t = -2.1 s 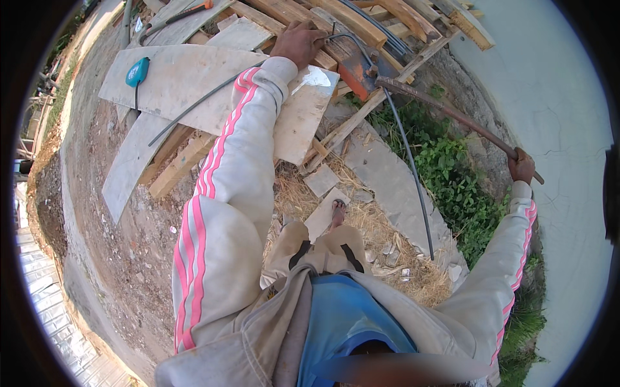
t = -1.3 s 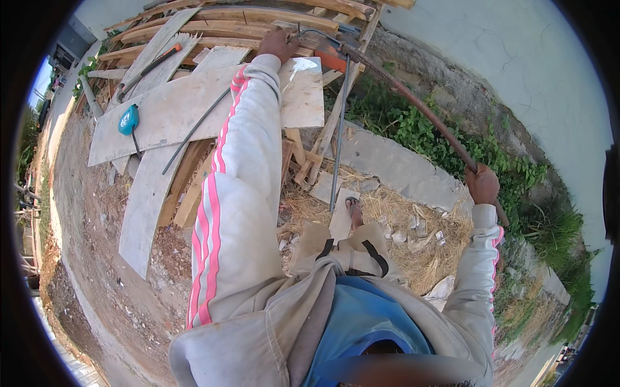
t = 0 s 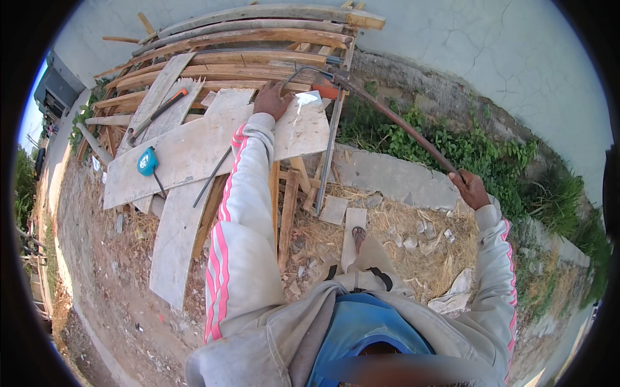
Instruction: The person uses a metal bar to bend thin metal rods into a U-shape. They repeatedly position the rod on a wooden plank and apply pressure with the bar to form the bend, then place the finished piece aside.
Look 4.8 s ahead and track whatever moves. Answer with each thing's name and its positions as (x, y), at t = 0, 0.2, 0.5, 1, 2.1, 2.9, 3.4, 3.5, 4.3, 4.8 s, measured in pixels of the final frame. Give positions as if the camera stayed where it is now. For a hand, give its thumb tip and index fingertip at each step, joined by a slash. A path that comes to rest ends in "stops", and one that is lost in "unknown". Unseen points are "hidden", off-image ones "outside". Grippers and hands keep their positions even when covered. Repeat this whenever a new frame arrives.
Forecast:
rusty metal bending bar: (412, 132) (406, 124) (410, 134) (415, 145) (402, 161) (402, 154) (444, 84) (447, 97) (356, 104) (375, 95)
thin bent metal rod: (312, 68) (312, 68) (313, 69) (319, 71) (316, 80) (320, 72) (322, 71) (330, 66) outside (265, 18)
left hand: (292, 94)/(279, 82) (292, 95)/(279, 83) (292, 96)/(278, 85) (285, 129)/(270, 109) (271, 163)/(275, 146) (282, 173)/(274, 166) (309, 148)/(298, 148) (311, 143)/(302, 145) (264, 110)/(284, 118) (280, 110)/(294, 119)
right hand: (451, 175)/(460, 181) (454, 171)/(463, 177) (463, 181)/(462, 194) (471, 204)/(476, 226) (442, 224)/(444, 241) (440, 229)/(447, 234) (424, 178)/(427, 183) (424, 161)/(426, 169) (362, 136)/(348, 130) (370, 123)/(364, 125)

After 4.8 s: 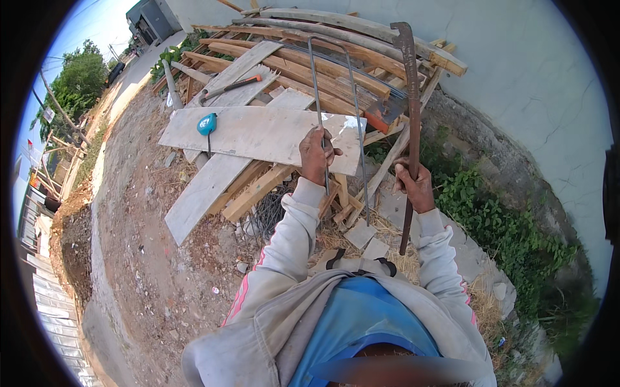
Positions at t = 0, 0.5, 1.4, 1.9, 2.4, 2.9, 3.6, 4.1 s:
rusty metal bending bar: (415, 140) (443, 154) (456, 199) (429, 186) (425, 194) (411, 200) (410, 216) (415, 204)
thin bent metal rod: (327, 41) (339, 17) (379, 100) (376, 101) (374, 99) stops
left hand: (319, 125)/(329, 137) (284, 112)/(294, 109) (317, 163)/(313, 148) (303, 178)/(305, 162) (301, 189)/(295, 150) (296, 187)/(299, 152) (295, 182)/(302, 153) (298, 187)/(303, 158)
right hand: (398, 165)/(395, 164) (423, 185)/(421, 184) (449, 216)/(448, 215) (435, 208)/(440, 203) (427, 210)/(433, 206) (408, 212)/(417, 210) (405, 218)/(415, 223) (410, 220)/(419, 228)

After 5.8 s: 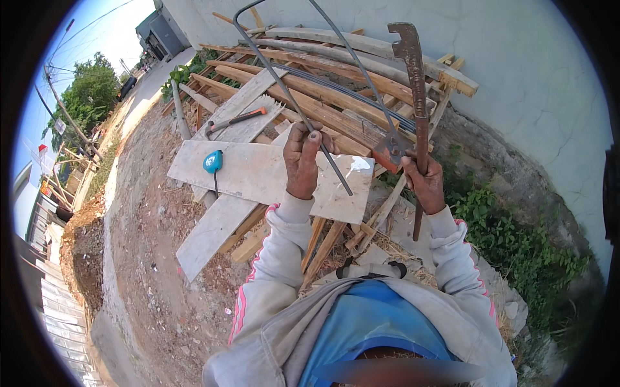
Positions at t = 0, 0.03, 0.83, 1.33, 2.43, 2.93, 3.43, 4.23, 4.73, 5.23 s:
rusty metal bending bar: (422, 131) (428, 135) (467, 159) (511, 112) (393, 27) (370, 31) (399, 25) (460, 88) (467, 124) (446, 177)
thin bent metal rod: (260, 2) (272, 12) (289, 132) (352, 161) (401, 145) (400, 141) (399, 141) (294, 136) (267, 81) (325, 113)
left hand: (311, 132)/(318, 126) (311, 129)/(318, 123) (398, 156)/(403, 147) (376, 46)/(376, 55) (351, 51)/(339, 40) (352, 56)/(341, 40) (366, 104)/(357, 91) (369, 114)/(369, 105) (312, 80)/(305, 66) (316, 120)/(311, 118)
right hand: (404, 159)/(402, 158) (409, 162)/(407, 160) (475, 167)/(475, 160) (502, 131)/(503, 137) (378, 36)/(375, 39) (355, 39)/(364, 48) (382, 33)/(385, 43) (467, 95)/(465, 83) (457, 135)/(460, 133) (433, 178)/(438, 182)

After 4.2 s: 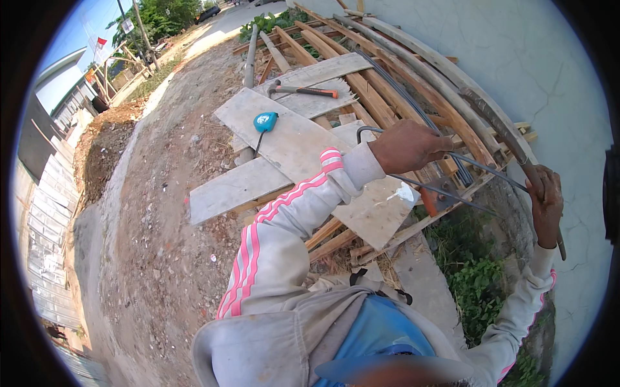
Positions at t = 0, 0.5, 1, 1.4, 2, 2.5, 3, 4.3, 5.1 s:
rusty metal bending bar: (530, 172) (518, 208) (474, 243) (469, 241) (460, 237) (459, 236) (495, 261) (489, 235) (489, 248)
thin bent metal rod: (359, 137) (358, 72) (395, 126) (396, 123) (398, 115) (400, 116) (397, 116) (391, 115) (391, 115)
left hand: (441, 155)/(445, 146) (402, 93)/(401, 76) (382, 127)/(378, 123) (381, 125)/(379, 123) (382, 118)/(382, 116) (386, 118)/(388, 115) (387, 119)/(388, 116) (382, 117)/(383, 114) (381, 116)/(382, 113)
right hand: (532, 182)/(536, 169) (505, 213)/(508, 212) (463, 238)/(465, 244) (458, 233)/(460, 235) (452, 220)/(455, 222) (452, 218)/(454, 223) (484, 268)/(490, 277) (495, 234)/(503, 237) (524, 261)/(529, 258)

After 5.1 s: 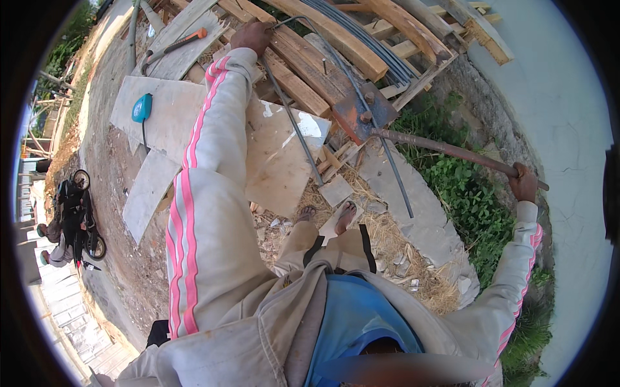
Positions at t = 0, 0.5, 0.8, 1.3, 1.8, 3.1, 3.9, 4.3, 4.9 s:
rusty metal bending bar: (460, 153) (455, 157) (459, 188) (443, 217) (434, 222) (423, 226) (422, 227) (425, 231) (411, 263)
thin bent metal rod: (283, 22) (290, 19) (295, 16) (298, 14) (282, 22) (289, 22) (294, 20) (296, 20) (299, 20)
left hand: (268, 30)/(271, 25) (272, 28)/(275, 21) (274, 28)/(278, 22) (282, 28)/(279, 21) (338, 96)/(329, 64) (343, 95)/(339, 59) unknown
right hand: (507, 171)/(514, 167) (511, 194)/(515, 192) (493, 235)/(498, 232) (455, 277)/(467, 282) (442, 282)/(452, 293) (419, 304)/(425, 314) (420, 310)/(427, 320) (416, 304)/(423, 313) (392, 313)/(400, 323)

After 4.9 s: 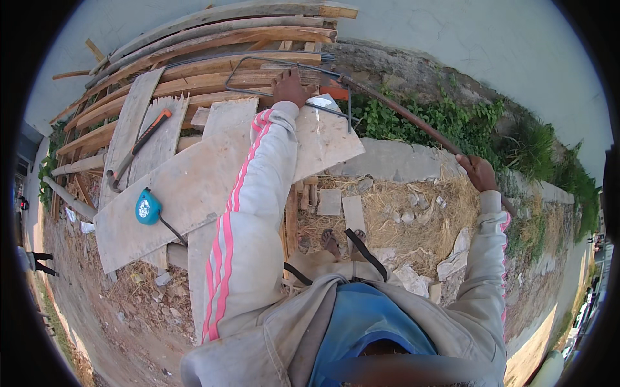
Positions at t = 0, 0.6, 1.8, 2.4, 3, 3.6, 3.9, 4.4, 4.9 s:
rusty metal bending bar: (431, 132) (416, 159) (430, 61) (364, 55) (343, 78) (323, 106) (325, 104) (322, 101) (375, 126)
left hand: (315, 87)/(293, 69) (313, 87)/(295, 69) (318, 84)/(302, 71) (279, 155)/(262, 154) (243, 199)/(229, 203) (259, 185)/(243, 189) (261, 187)/(249, 190) (213, 204)/(196, 195) (252, 94)/(244, 91)
right hand: (458, 157)/(468, 168) (436, 187)/(447, 200) (428, 133)/(427, 148) (365, 97)/(375, 102) (354, 95)/(356, 95) (343, 123)/(344, 116) (342, 122)/(342, 116) (342, 123)/(342, 117) (378, 141)/(380, 138)

